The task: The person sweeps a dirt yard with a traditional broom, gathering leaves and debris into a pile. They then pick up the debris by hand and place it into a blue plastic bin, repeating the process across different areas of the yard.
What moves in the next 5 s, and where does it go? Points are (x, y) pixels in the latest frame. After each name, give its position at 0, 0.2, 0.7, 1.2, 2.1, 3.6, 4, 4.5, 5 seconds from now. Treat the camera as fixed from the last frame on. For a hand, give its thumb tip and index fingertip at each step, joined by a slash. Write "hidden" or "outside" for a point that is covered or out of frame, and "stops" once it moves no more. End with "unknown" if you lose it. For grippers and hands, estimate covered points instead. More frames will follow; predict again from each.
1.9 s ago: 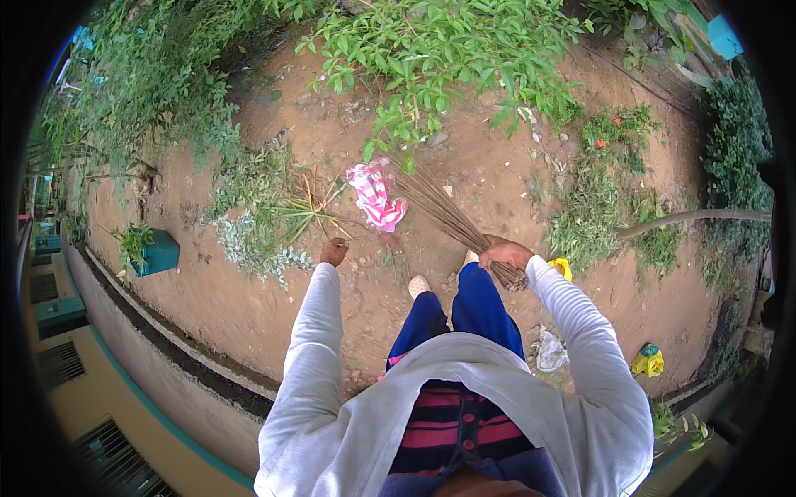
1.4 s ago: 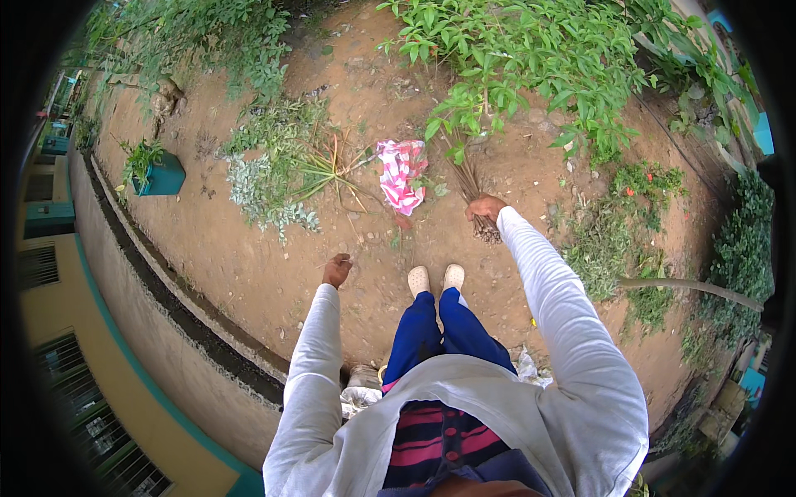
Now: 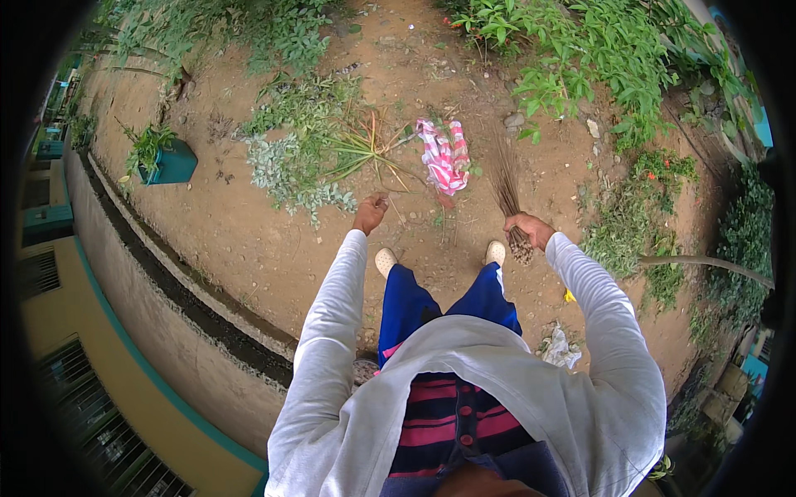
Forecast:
stick broom: (509, 201) (403, 193) (417, 180) (421, 152) (415, 116) (400, 41) (427, 2) outside outside
pink and white striped bag: (443, 157) (416, 156) (362, 136) stops
left hand: (387, 204)/(387, 196) (347, 206)/(348, 199) (325, 200)/(328, 195) (312, 205)/(315, 198) (319, 161)/(323, 156) (302, 94)/(304, 89) (335, 39)/(337, 34) outside/(314, 1) outside
right hand: (506, 227)/(505, 228) (404, 221)/(406, 225) (456, 235)/(450, 205) (426, 182)/(426, 181) (446, 150)/(449, 144) (437, 50)/(434, 55) (439, 27)/(443, 29) outside outside

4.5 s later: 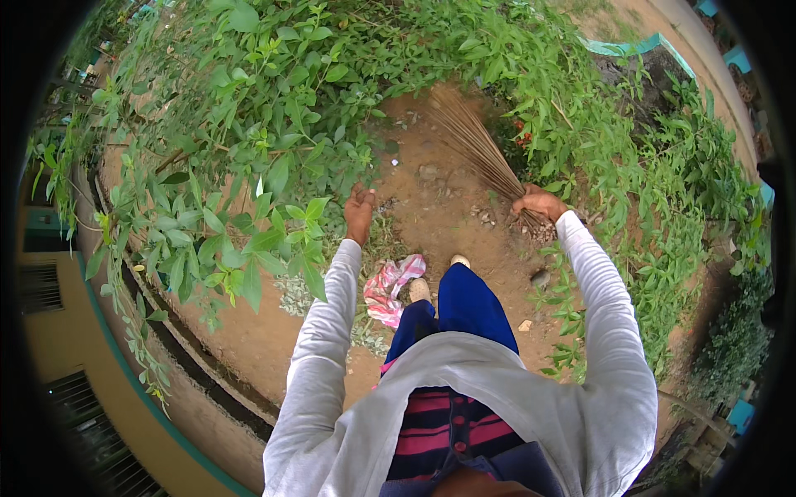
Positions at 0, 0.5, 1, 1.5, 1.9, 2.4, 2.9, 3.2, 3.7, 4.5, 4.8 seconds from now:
stick broom: (491, 162) (508, 134) (489, 121) (445, 134) (460, 146) (465, 125) (469, 128) (428, 132) (448, 179) (462, 267) (463, 268)
left hand: (373, 192)/(367, 185) (379, 167)/(368, 165) (394, 151)/(387, 150) (387, 172)/(381, 167) (395, 163)/(391, 156) (392, 171)/(388, 163) (390, 173)/(387, 165) (378, 190)/(373, 182) (357, 222)/(357, 214) (364, 278)/(362, 268) (377, 316)/(377, 302)
right hand: (516, 204)/(512, 204) (498, 129)/(497, 125) (515, 143)/(508, 133) (456, 155)/(455, 149) (506, 181)/(493, 163) (477, 150)/(472, 148) (492, 161)/(488, 140) (447, 164)/(447, 154) (501, 204)/(492, 181) (508, 306)/(505, 273) (471, 306)/(474, 294)

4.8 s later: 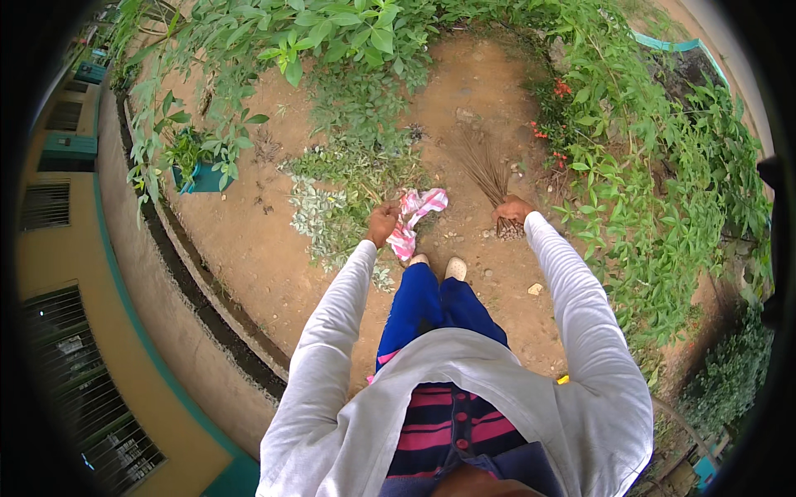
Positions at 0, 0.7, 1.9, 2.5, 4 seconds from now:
stick broom: (493, 181) (354, 246) (336, 299) (268, 312) (343, 411)
pink and white striped bag: (413, 217) (419, 213) (392, 219) (335, 211) (341, 218)
pile of leaves and cuttings: (348, 199) (328, 212) (312, 227) (285, 240) (274, 263)
left hand: (396, 215)/(398, 203) (330, 236)/(335, 225) (292, 267)/(299, 256) (266, 258)/(275, 249) (272, 281)/(282, 280)
right hand: (496, 220)/(499, 214) (369, 279)/(363, 280) (334, 334)/(328, 326) (265, 344)/(267, 339) (318, 414)/(331, 413)

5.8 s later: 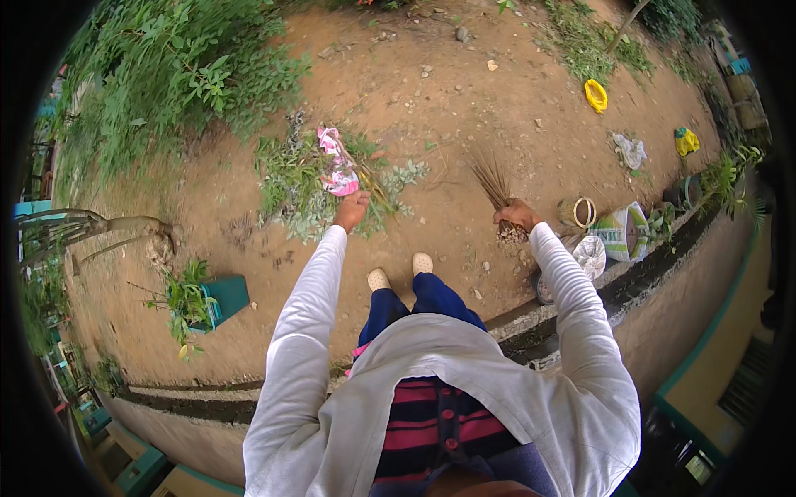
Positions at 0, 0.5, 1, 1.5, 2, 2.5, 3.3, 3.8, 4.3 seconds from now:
stick broom: (496, 191) (410, 206) (388, 246) (277, 266) (277, 256) (209, 251) (189, 251) (144, 252) (165, 198)
pink and white striped bag: (337, 163) (337, 163) (337, 163) (299, 168) stops
pile of leaves and cuttings: (323, 178) (299, 188) (289, 202) (258, 218) (307, 188) stops
left hand: (365, 202)/(368, 194) (327, 218)/(330, 211) (279, 247)/(283, 237) (263, 268)/(266, 257) (261, 256)/(263, 248) (241, 277)/(241, 270) (196, 312)/(194, 303) (175, 284)/(175, 277) (165, 270)/(165, 264)
right hand: (498, 221)/(503, 217) (448, 251)/(442, 222) (391, 274)/(387, 272) (292, 290)/(298, 282) (314, 295)/(317, 262) (239, 271)/(240, 246) (192, 243)/(196, 248) (146, 252)/(149, 256) (166, 190)/(170, 197)

